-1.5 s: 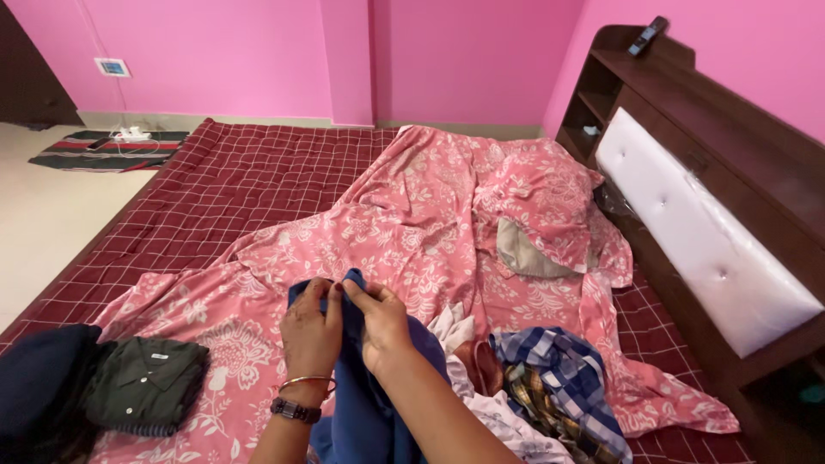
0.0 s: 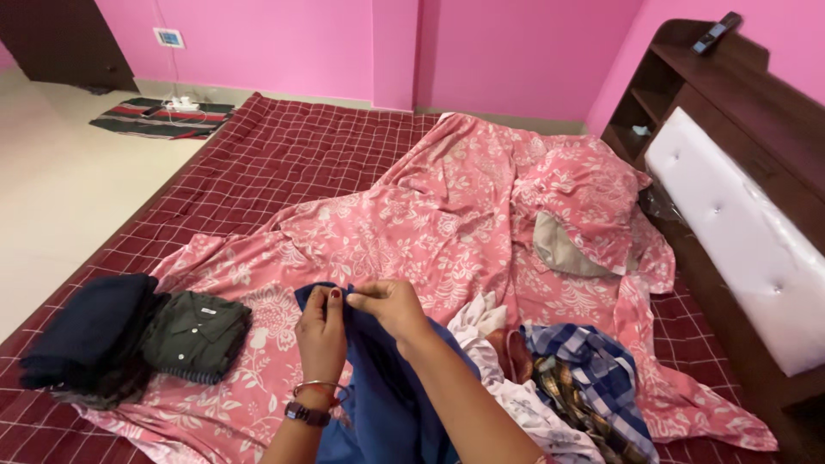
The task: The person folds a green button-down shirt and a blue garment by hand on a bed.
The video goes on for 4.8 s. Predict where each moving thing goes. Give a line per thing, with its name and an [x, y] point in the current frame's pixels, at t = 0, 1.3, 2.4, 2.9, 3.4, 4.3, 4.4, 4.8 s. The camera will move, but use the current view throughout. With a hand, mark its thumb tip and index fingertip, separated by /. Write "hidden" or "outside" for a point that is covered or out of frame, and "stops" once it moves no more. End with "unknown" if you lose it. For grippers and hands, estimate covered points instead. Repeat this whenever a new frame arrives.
blue collared shirt: [384, 387] [247, 382] [357, 394] [370, 406] [336, 399] [246, 408] [242, 407] [265, 394]
left hand: [333, 291]/[339, 299] [243, 287]/[247, 287] [341, 296]/[341, 292] [344, 304]/[345, 305] [317, 299]/[317, 303] [234, 298]/[235, 302] [232, 295]/[236, 301] [245, 305]/[251, 294]
right hand: [352, 299]/[353, 293] [271, 290]/[271, 285] [363, 295]/[353, 298] [352, 314]/[354, 307] [323, 302]/[325, 300] [222, 308]/[236, 309] [211, 310]/[226, 312] [262, 304]/[263, 314]

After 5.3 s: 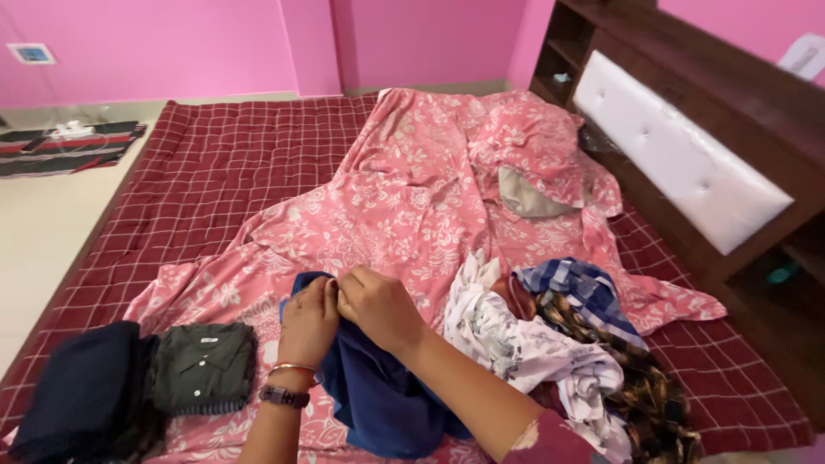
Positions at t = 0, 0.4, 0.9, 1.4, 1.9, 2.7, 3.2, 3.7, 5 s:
blue collared shirt: [380, 380] [418, 359] [448, 346] [442, 344] [384, 332] [305, 342] [305, 352] [346, 346] [436, 338]
left hand: [332, 283]/[331, 287] [378, 275]/[372, 274] [413, 280]/[401, 270] [393, 276]/[387, 279] [294, 243]/[303, 258] [282, 274]/[273, 270] [263, 276]/[272, 276] [323, 268]/[321, 263] [405, 269]/[396, 275]
right hand: [335, 297]/[343, 291] [386, 266]/[382, 271] [415, 264]/[415, 272] [397, 260]/[393, 265] [325, 287]/[335, 251] [298, 262]/[289, 259] [314, 260]/[325, 259] [340, 260]/[340, 258] [404, 271]/[403, 271]

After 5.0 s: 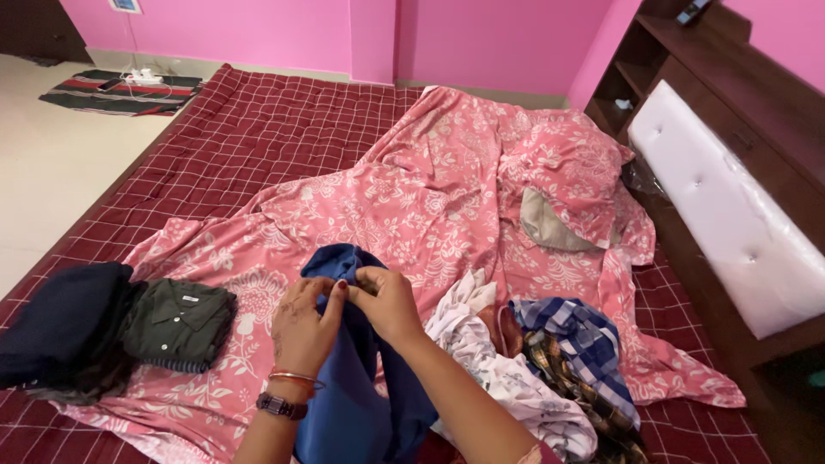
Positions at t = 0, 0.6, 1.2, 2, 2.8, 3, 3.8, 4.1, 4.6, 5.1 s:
blue collared shirt: [357, 367] [311, 368] [248, 388] [235, 424] [288, 411] [310, 403] [340, 411] [325, 414] [293, 430] [306, 414]
left hand: [341, 286]/[334, 289] [303, 292]/[300, 297] [248, 310]/[249, 311] [230, 335]/[229, 334] [290, 332]/[290, 329] [312, 325]/[311, 325] [321, 315]/[316, 313] [308, 310]/[308, 309] [264, 305]/[276, 317] [285, 354]/[294, 367]
right hand: [345, 286]/[346, 286] [317, 290]/[318, 287] [280, 315]/[285, 309] [253, 334]/[252, 341] [320, 330]/[317, 328] [339, 323]/[336, 323] [324, 310]/[332, 308] [310, 316]/[313, 307] [319, 307]/[319, 314] [292, 355]/[291, 361]

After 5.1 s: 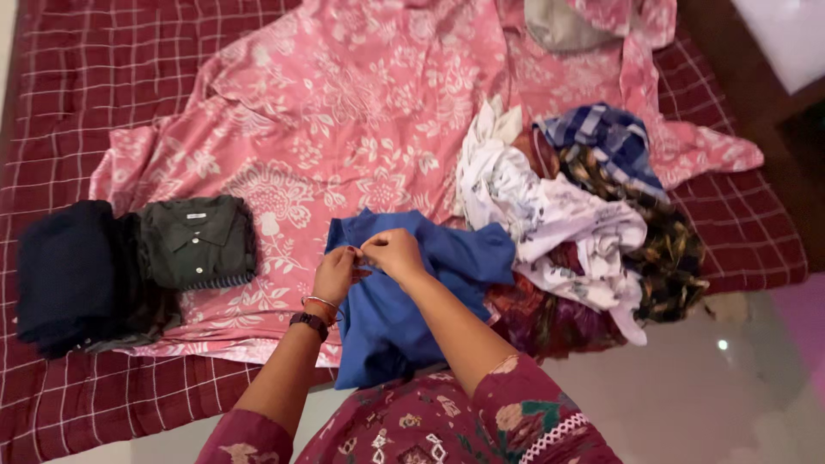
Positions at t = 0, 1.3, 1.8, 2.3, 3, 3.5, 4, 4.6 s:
blue collared shirt: [406, 294] [410, 260] [400, 238] [410, 279] [404, 265] [474, 251] [489, 261] [417, 299]
left hand: [349, 247]/[362, 256] [389, 260]/[386, 253] [377, 220]/[371, 215] [413, 189]/[415, 184] [408, 154]/[392, 157] [433, 138]/[428, 150] [426, 162]/[416, 170] [356, 206]/[350, 214]
right hand: [364, 247]/[363, 252] [385, 248]/[392, 246] [397, 205]/[390, 200] [431, 179]/[424, 178] [421, 140]/[410, 131] [450, 131]/[443, 123] [435, 165]/[430, 160] [371, 209]/[364, 203]

